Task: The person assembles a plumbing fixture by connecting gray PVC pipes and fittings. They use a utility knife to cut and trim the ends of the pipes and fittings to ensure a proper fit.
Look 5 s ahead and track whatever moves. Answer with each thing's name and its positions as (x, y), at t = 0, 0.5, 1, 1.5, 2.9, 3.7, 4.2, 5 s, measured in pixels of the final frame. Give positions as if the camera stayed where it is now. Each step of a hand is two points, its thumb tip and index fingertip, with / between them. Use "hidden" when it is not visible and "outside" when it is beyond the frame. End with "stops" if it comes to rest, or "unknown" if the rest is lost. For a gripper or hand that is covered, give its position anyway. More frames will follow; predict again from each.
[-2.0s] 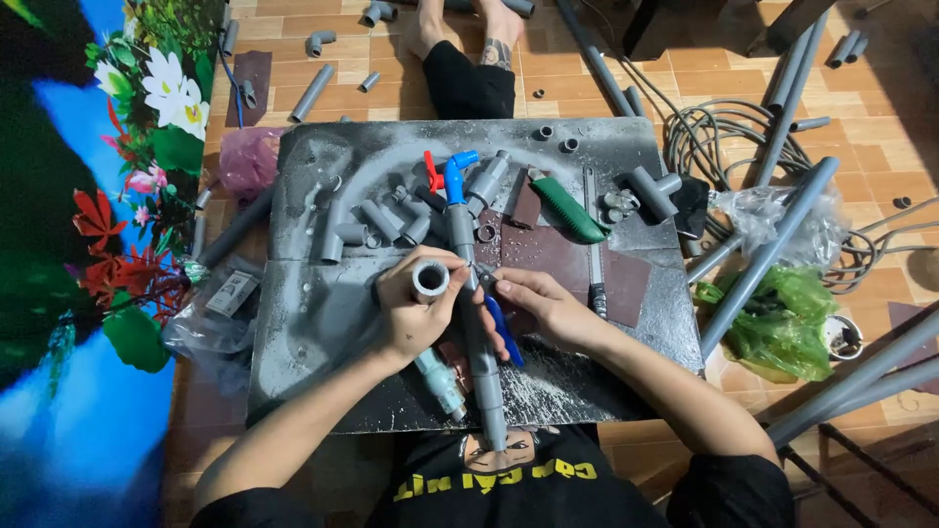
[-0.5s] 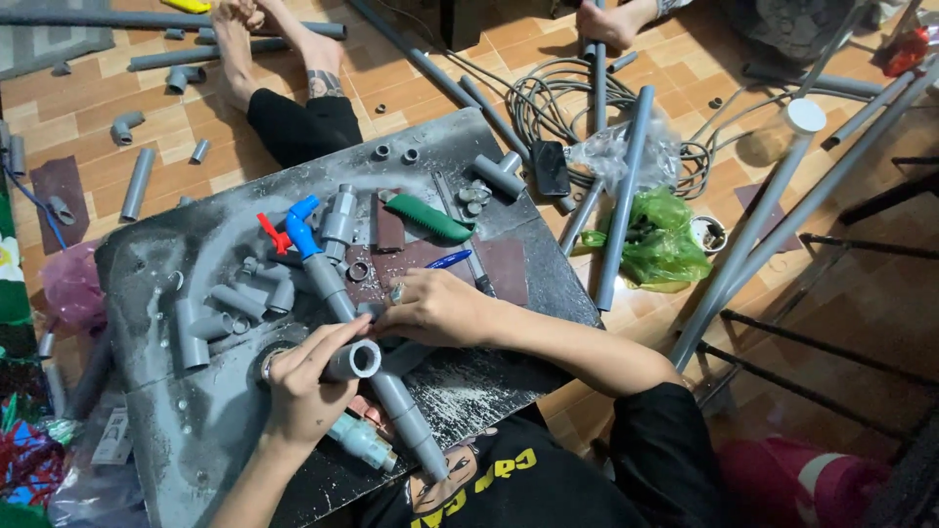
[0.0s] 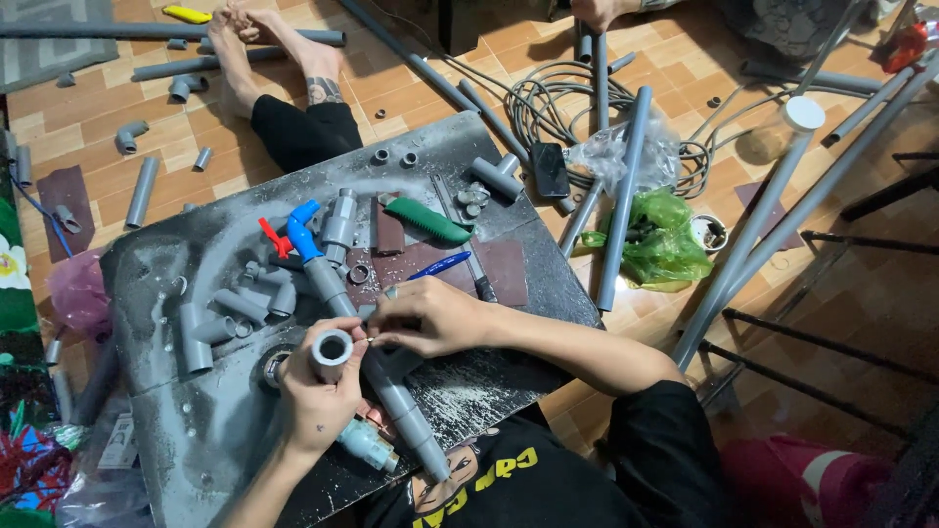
short gray PVC pipe with threaded fitting: (329, 353) (305, 341) (347, 365) (303, 336) (304, 359) (343, 385) (298, 368) (309, 364)
tiny metal ring piece: (368, 339) (363, 336) (363, 332) (362, 327) (364, 343) (357, 338) (352, 334) (347, 328)
left hand: (366, 345)/(354, 323) (358, 340)/(351, 331) (357, 366)/(356, 310) (346, 325)/(337, 299) (351, 340)/(349, 346) (343, 341)/(346, 340) (346, 334)/(342, 339) (343, 330)/(337, 337)
right hand: (384, 340)/(377, 331) (377, 339)/(374, 334) (385, 350)/(381, 342) (372, 333)/(365, 326) (378, 352)/(380, 342) (369, 345)/(369, 337) (360, 341)/(363, 341) (365, 332)/(346, 316)

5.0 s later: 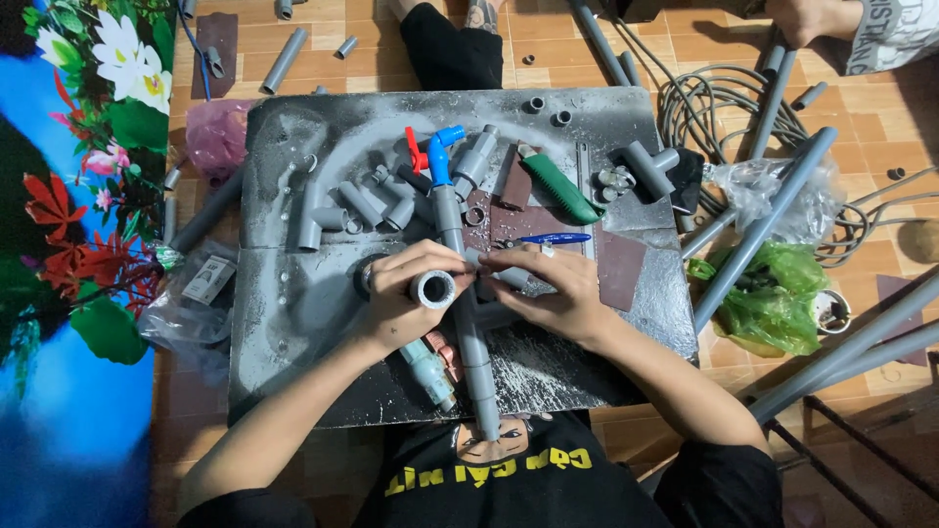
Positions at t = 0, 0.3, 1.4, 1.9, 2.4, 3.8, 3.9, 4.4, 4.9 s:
short gray PVC pipe with threaded fitting: (431, 290) (437, 296) (453, 319) (446, 320) (433, 305) (435, 302) (433, 305) (441, 321) (433, 313)
left hand: (473, 270)/(467, 275) (475, 273)/(468, 272) (468, 274)/(471, 275) (475, 289)/(476, 295) (481, 285)/(481, 275) (471, 275)/(475, 274) (472, 273)/(474, 274) (473, 283)/(479, 287) (467, 276)/(474, 281)
right hand: (490, 280)/(486, 258) (492, 283)/(487, 263) (484, 289)/(482, 279) (493, 305)/(489, 298) (497, 289)/(493, 276) (496, 284)/(495, 262) (491, 287)/(489, 269) (489, 280)/(485, 274) (482, 292)/(485, 283)

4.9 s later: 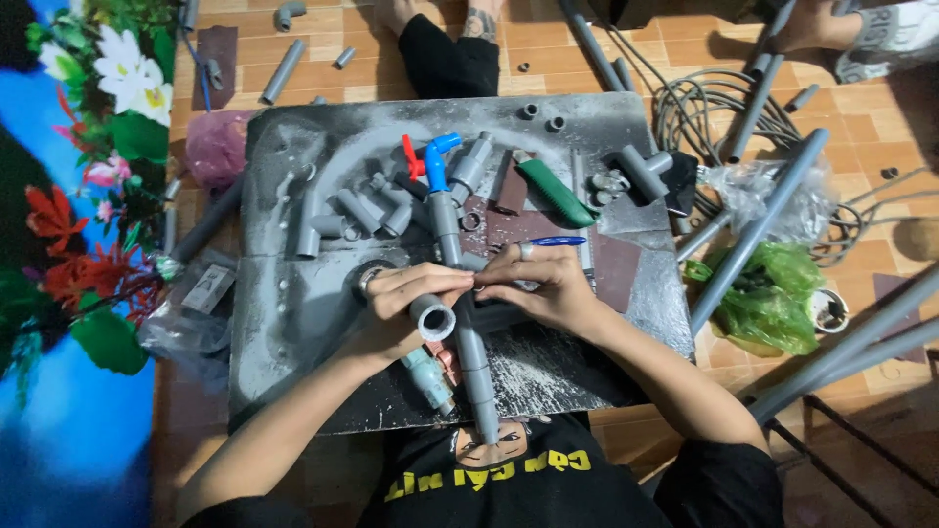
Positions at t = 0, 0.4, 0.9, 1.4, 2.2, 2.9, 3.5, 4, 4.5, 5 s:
short gray PVC pipe with threaded fitting: (430, 315) (427, 313) (439, 320) (442, 317) (448, 319) (443, 297) (451, 321) (455, 318) (455, 314) (453, 310)
left hand: (463, 279)/(470, 283) (474, 272)/(473, 276) (474, 273)/(485, 279) (491, 282)/(489, 282) (485, 288)/(489, 285) (469, 276)/(475, 272) (478, 293)/(480, 286) (478, 286)/(476, 286) (473, 286)/(472, 286) (469, 284)/(473, 282)
right hand: (478, 294)/(481, 286) (481, 290)/(484, 273) (484, 285)/(485, 275) (491, 275)/(496, 276) (488, 303)/(490, 303) (490, 286)/(492, 278) (490, 283)/(487, 280) stops

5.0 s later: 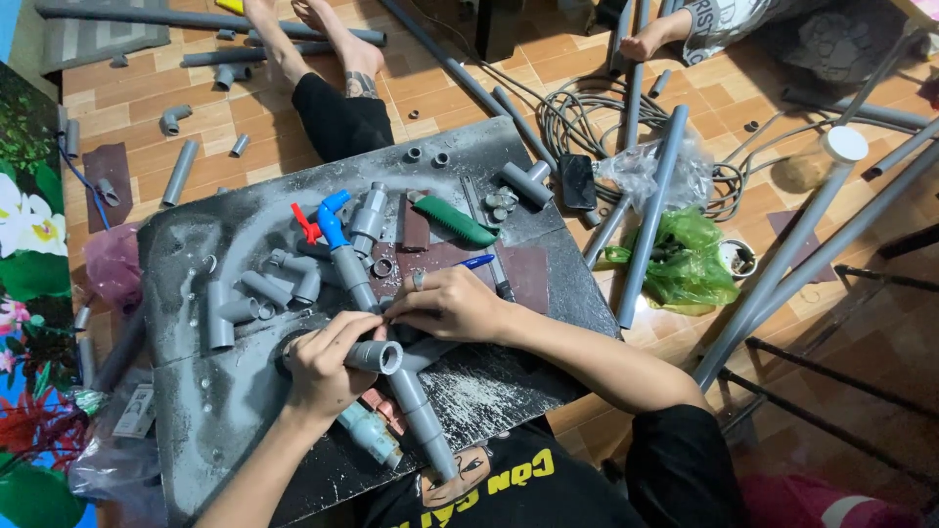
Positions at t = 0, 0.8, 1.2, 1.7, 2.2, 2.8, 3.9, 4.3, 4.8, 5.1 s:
short gray PVC pipe with threaded fitting: (371, 355) (372, 352) (374, 352) (373, 351) (373, 350) (374, 350) (372, 349) (363, 345) (350, 311) (350, 316)
left hand: (381, 326)/(384, 323) (384, 326)/(386, 326) (385, 327)/(388, 324) (382, 325)/(387, 323) (383, 326)/(387, 323) (383, 326)/(387, 323) (385, 323)/(386, 320) (373, 320)/(366, 311) (370, 321)/(348, 294) (364, 324)/(349, 293)

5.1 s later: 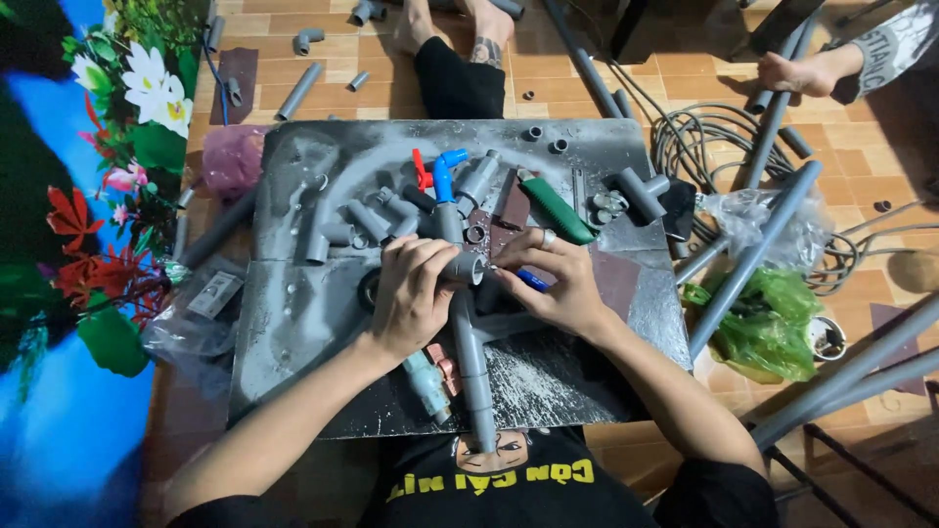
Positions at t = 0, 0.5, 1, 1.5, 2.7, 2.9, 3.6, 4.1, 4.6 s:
left hand: (467, 278)/(462, 245) (465, 281)/(465, 242) (464, 283)/(463, 243) (467, 279)/(465, 242) (466, 276)/(460, 244) (466, 276)/(461, 245) (464, 278)/(460, 242) (463, 284)/(441, 258) (467, 282)/(459, 250)
right hand: (497, 269)/(496, 266) (504, 264)/(501, 266) (512, 261)/(511, 268) (530, 238)/(527, 241) (529, 288)/(535, 266) (533, 288)/(533, 250) (542, 256)/(542, 227) (530, 255)/(534, 237) (531, 262)/(531, 233)

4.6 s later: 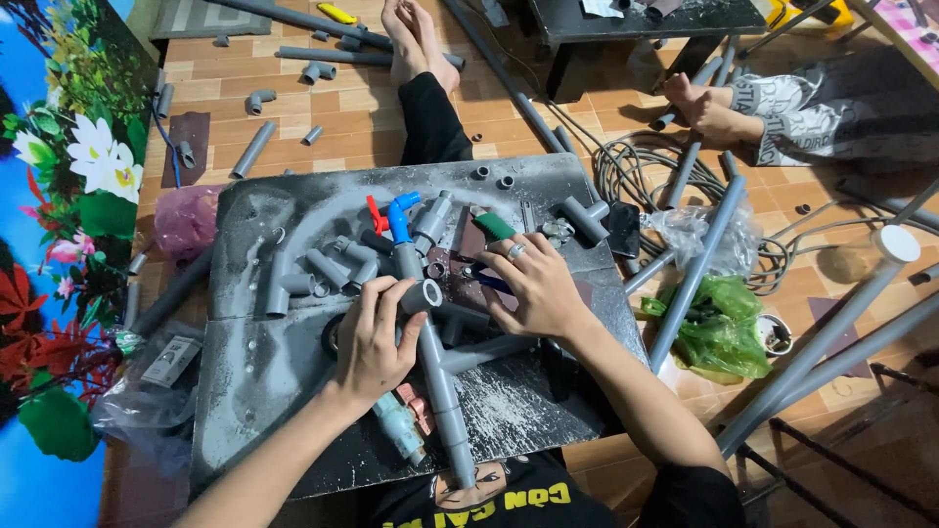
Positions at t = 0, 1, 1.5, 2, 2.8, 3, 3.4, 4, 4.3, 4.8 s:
right hand: (483, 284)/(480, 257) (504, 264)/(501, 254) (492, 267)/(491, 250) (486, 269)/(487, 247) (475, 274)/(477, 253) (481, 276)/(483, 258) (466, 285)/(468, 256) (465, 289)/(469, 256) (465, 283)/(470, 252) (470, 281)/(479, 253)

